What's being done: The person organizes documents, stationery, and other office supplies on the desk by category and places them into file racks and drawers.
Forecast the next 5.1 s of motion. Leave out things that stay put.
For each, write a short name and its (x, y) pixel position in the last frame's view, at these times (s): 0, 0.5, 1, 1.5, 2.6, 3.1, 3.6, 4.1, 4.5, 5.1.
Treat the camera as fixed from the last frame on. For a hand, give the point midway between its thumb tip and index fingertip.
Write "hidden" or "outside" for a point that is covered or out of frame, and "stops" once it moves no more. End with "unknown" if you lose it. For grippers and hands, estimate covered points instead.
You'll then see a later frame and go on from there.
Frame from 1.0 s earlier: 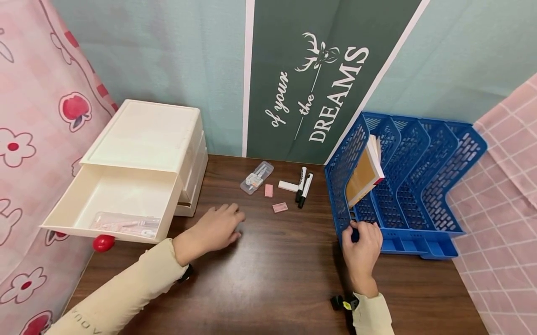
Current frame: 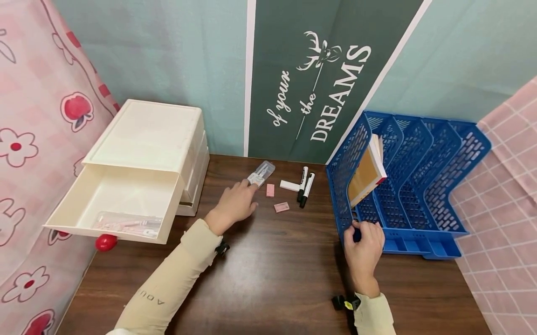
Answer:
clear plastic compass case: (260, 175) (260, 175) (264, 173) (266, 171) (266, 174) (267, 179) (270, 185) (271, 203) (267, 224) (255, 239)
left hand: (262, 197) (264, 183) (269, 180) (270, 178) (268, 179) (269, 183) (272, 189) (270, 206) (263, 226) (252, 238)

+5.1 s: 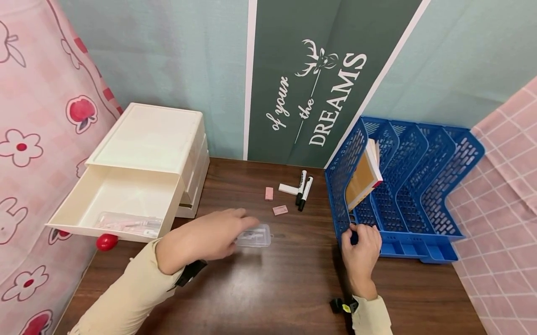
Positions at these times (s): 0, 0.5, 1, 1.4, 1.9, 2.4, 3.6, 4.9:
clear plastic compass case: (253, 236) (245, 238) (226, 235) (209, 228) (190, 211) (170, 201) (143, 200) (153, 202)
left hand: (251, 238) (239, 239) (218, 238) (204, 229) (185, 211) (164, 200) (136, 197) (148, 200)

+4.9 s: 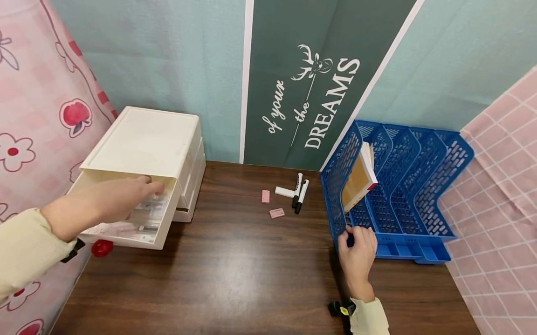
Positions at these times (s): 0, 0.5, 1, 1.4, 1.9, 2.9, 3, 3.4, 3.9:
clear plastic compass case: (149, 204) (148, 205) (148, 205) (148, 204) (145, 208) (137, 206) stops
left hand: (144, 203) (144, 205) (145, 202) (146, 195) (148, 210) (141, 198) (137, 195) (129, 196) (110, 198)

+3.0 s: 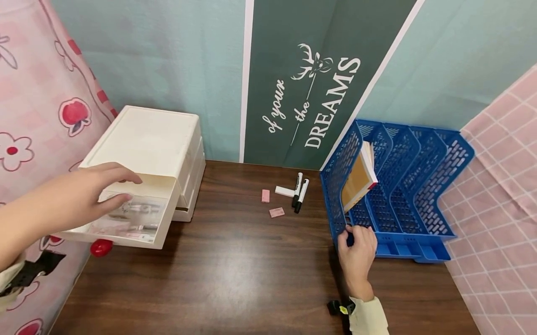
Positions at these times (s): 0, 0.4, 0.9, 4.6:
left hand: (137, 195) (129, 196) (110, 198) (102, 236)

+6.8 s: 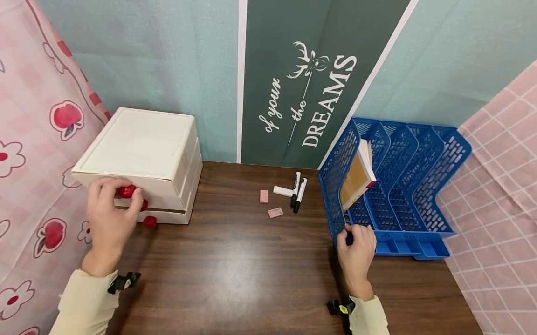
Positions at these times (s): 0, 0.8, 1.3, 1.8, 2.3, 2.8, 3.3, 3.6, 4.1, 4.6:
cream drawer with red knob: (156, 203) (156, 203) (156, 203) (156, 203) (145, 201) (142, 205) (137, 207) (133, 212) (129, 218) (126, 223)
left hand: (132, 186) (132, 185) (125, 197) (137, 205) (143, 203) (140, 207) (134, 220) (127, 229) (115, 243) (110, 253)

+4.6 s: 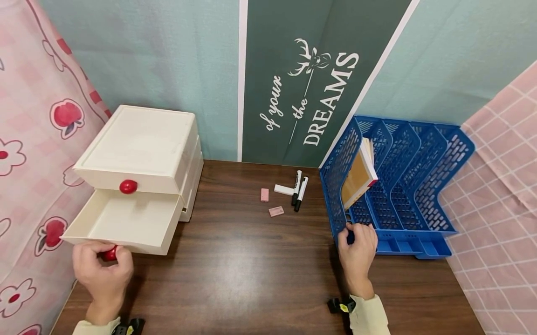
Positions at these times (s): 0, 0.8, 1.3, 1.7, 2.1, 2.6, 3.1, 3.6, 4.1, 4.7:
left hand: (111, 252) (109, 258) (108, 257) (107, 251) (170, 232) (246, 220) (274, 203) (287, 203) (285, 211) (283, 213)

